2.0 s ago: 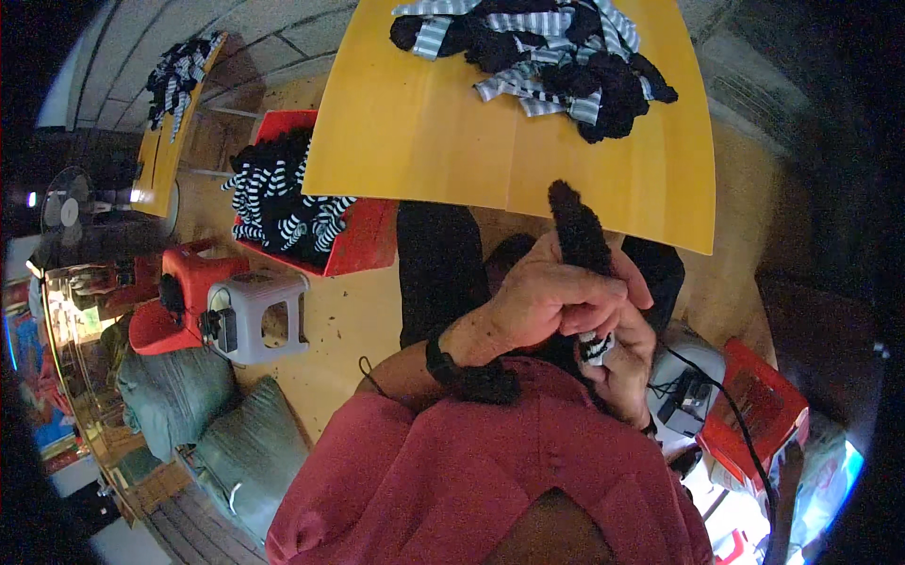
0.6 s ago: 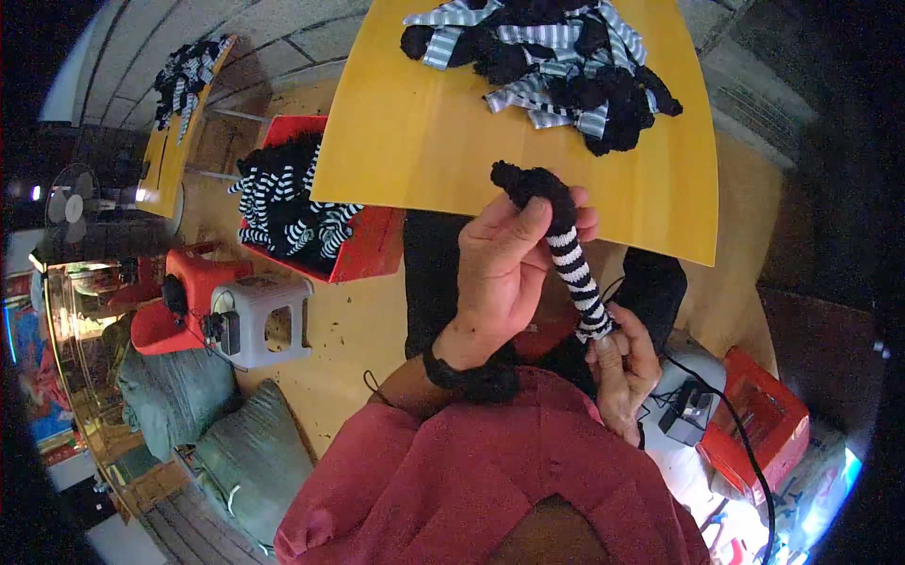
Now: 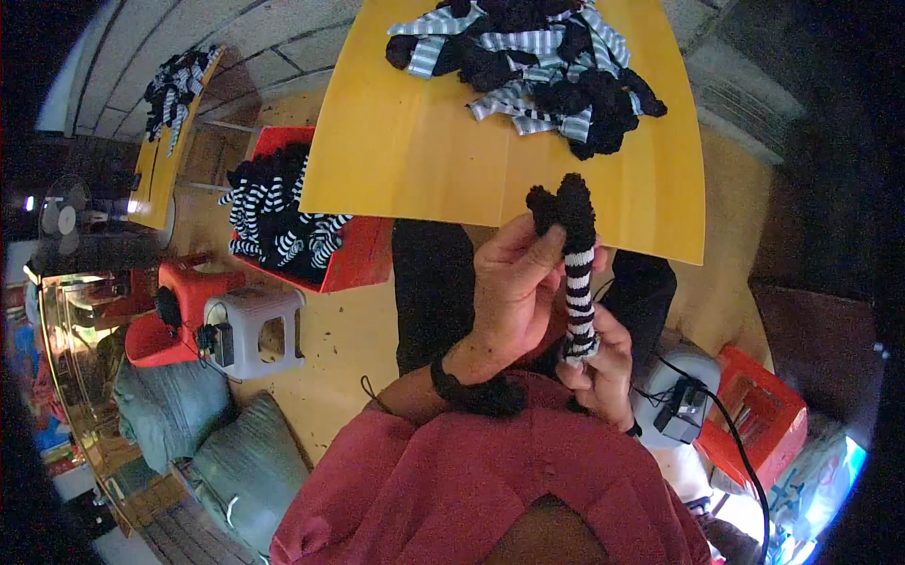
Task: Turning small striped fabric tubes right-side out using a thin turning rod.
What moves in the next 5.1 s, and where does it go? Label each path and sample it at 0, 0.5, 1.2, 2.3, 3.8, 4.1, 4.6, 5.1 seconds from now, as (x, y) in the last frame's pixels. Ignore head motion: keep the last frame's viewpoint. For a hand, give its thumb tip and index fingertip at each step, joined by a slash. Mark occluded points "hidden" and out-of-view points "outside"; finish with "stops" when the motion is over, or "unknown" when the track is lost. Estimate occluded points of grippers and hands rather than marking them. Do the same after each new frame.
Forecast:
black-and-white striped fabric tube with black foot: (578, 263) (578, 268) (564, 280) (569, 253) (576, 254) (578, 258) (553, 247) (588, 271)
left hand: (551, 228)/(568, 213) (570, 228)/(587, 216) (525, 199)/(541, 182) (542, 207)/(533, 191) (559, 240)/(546, 217) (567, 251)/(546, 241) (496, 180)/(518, 167) (548, 244)/(537, 227)
right hand: (585, 338)/(570, 305) (613, 330)/(624, 294) (594, 340)/(601, 303) (604, 341)/(608, 312) (602, 340)/(613, 310) (602, 336)/(608, 307) (600, 337)/(612, 307) (608, 346)/(609, 307)

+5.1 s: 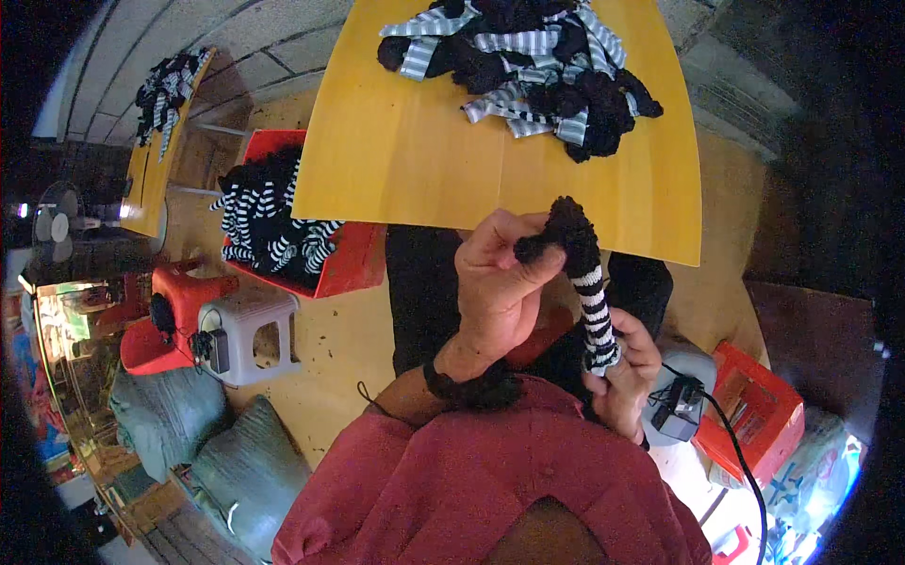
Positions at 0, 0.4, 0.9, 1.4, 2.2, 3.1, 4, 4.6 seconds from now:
black-and-white striped fabric tube with black foot: (587, 278) (552, 255) (540, 239) (527, 241) (560, 255) (569, 245) (575, 257) (583, 243)
left hand: (547, 253)/(536, 235) (499, 194)/(519, 183) (508, 190)/(529, 168) (487, 186)/(529, 165) (516, 208)/(556, 208) (550, 188)/(543, 164) (552, 232)/(521, 184) (563, 240)/(557, 203)
right hand: (606, 351)/(607, 312) (594, 342)/(600, 310) (599, 337)/(606, 309) (594, 331)/(610, 301) (594, 332)/(608, 301) (589, 328)/(599, 293) (592, 323)/(588, 292) (595, 309)/(593, 270)

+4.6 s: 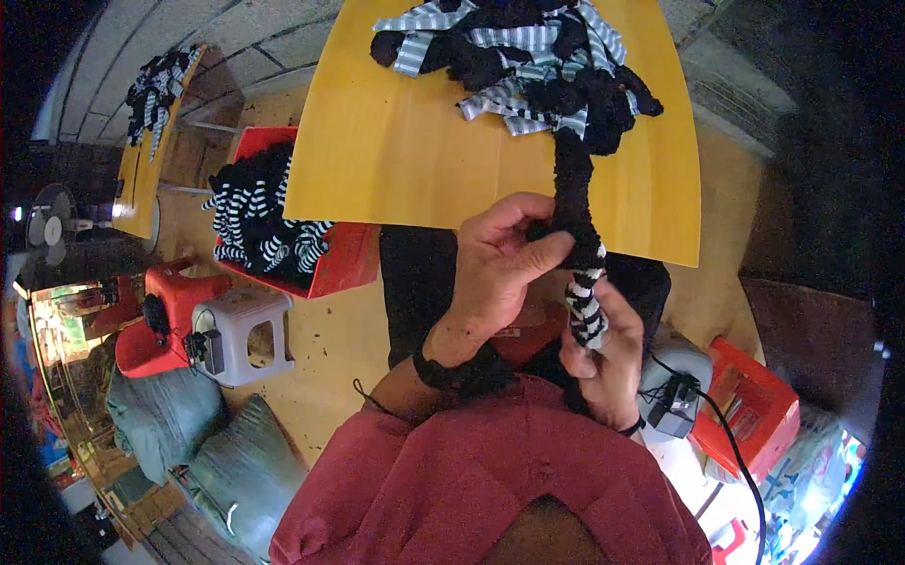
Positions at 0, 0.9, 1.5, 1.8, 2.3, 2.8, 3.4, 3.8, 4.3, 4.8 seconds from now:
black-and-white striped fabric tube with black foot: (583, 247) (579, 254) (556, 256) (562, 250) (574, 268) (561, 251) (560, 241) (574, 249) (570, 243) (567, 240)
left hand: (564, 246)/(557, 207) (545, 206)/(548, 207) (512, 179)/(523, 158) (513, 183)/(519, 174) (546, 223)/(538, 218) (518, 177)/(526, 158) (525, 202)/(521, 209) (530, 183)/(530, 160) (529, 192)/(530, 186) (534, 204)/(521, 193)
right hand: (594, 314)/(593, 274) (588, 328)/(585, 292) (589, 333)/(585, 296) (584, 331)/(585, 298) (579, 338)/(564, 311) (590, 330)/(593, 295) (576, 327)/(578, 290) (596, 326)/(596, 295) (581, 330)/(590, 294) (585, 308)/(585, 275)

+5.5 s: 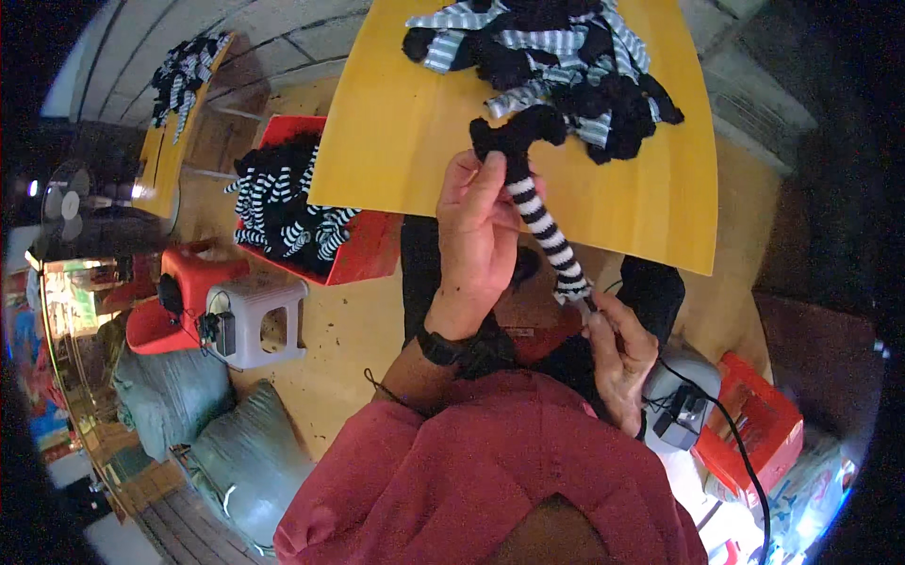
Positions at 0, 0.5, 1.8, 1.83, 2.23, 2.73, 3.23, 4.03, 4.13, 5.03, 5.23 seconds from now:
black-and-white striped fabric tube with black foot: (527, 201) (500, 221) (581, 276) (580, 278) (559, 290) (530, 257) (539, 219) (529, 175) (532, 175) (566, 195) (551, 200)
thin black turning rod: (587, 304) (612, 186) (642, 187) (642, 187) (637, 185) (641, 203) (623, 243) (614, 277) (597, 293) (612, 292) (602, 297)
left hand: (499, 163)/(498, 160) (490, 184)/(474, 168) (590, 241)/(592, 225) (587, 237)/(590, 224) (571, 209)/(576, 219) (513, 172)/(543, 188) (507, 131)/(533, 138) (537, 183)/(563, 189) (538, 182)/(564, 187) (610, 297)/(616, 294) (563, 223)/(578, 217)
right hand: (597, 321)/(597, 303) (648, 233)/(651, 216) (618, 298)/(623, 287) (617, 299)/(622, 287) (671, 238)/(678, 220) (655, 252)/(657, 244) (562, 298)/(561, 294) (615, 342)/(605, 338) (613, 355)/(607, 349) (615, 319)/(616, 289) (606, 326)/(604, 300)

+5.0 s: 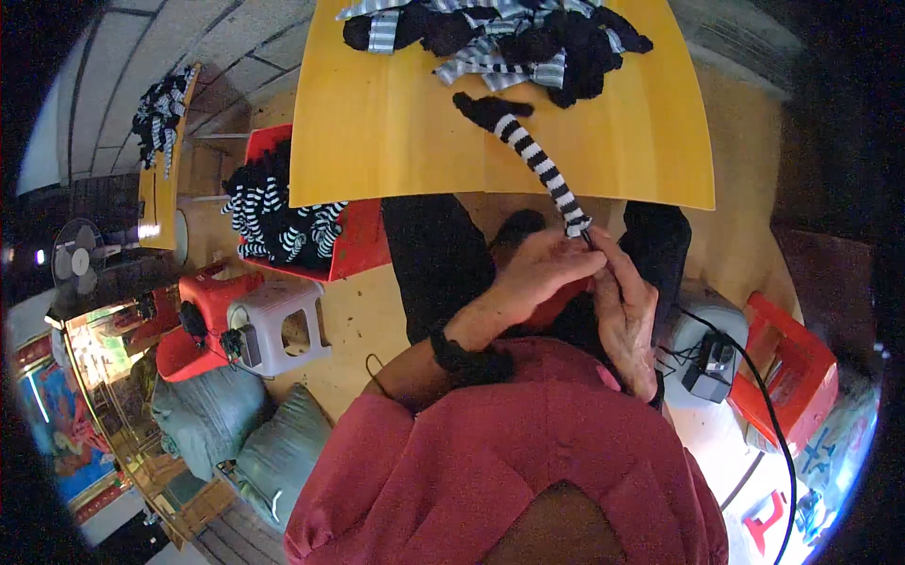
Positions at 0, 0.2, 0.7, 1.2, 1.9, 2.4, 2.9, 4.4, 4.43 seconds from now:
black-and-white striped fabric tube with black foot: (526, 147) (514, 156) (549, 186) (552, 201) (547, 223) (550, 228) (543, 242) (567, 201) (561, 202)
left hand: (593, 246)/(602, 242) (522, 177)/(541, 167) (566, 205)/(582, 202) (513, 158)/(547, 146) (505, 150)/(541, 151) (528, 168)/(558, 162) (470, 136)/(512, 153) (539, 200)/(522, 172) (527, 184)/(511, 157)
right hand: (606, 270)/(600, 236) (599, 278)/(591, 250) (604, 277)/(609, 233) (606, 293)/(612, 251) (594, 308)/(603, 253) (578, 303)/(586, 243) (583, 302)/(598, 251) (596, 289)/(593, 249) (597, 291)/(594, 251)

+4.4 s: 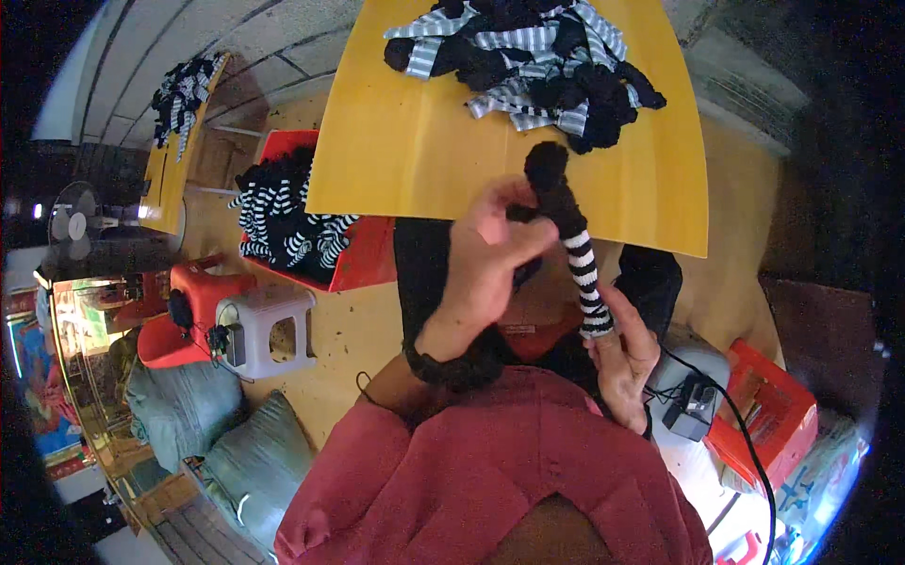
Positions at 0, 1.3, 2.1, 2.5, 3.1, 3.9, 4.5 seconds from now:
black-and-white striped fabric tube with black foot: (575, 240) (536, 245) (547, 259) (541, 257) (552, 267) (459, 192) (528, 291)
thin black turning rod: hidden hidden hidden hidden hidden (610, 287) (570, 231)
left hand: (551, 221)/(539, 195) (491, 180)/(494, 156) (513, 199)/(517, 172) (480, 187)/(480, 174) (518, 218)/(517, 201) (417, 140)/(417, 127) (531, 197)/(533, 189)
right hand: (597, 324)/(598, 288) (597, 338)/(592, 302) (578, 341)/(582, 298) (587, 343)/(588, 307) (576, 347)/(571, 308) (651, 330)/(652, 321) (537, 311)/(533, 294)

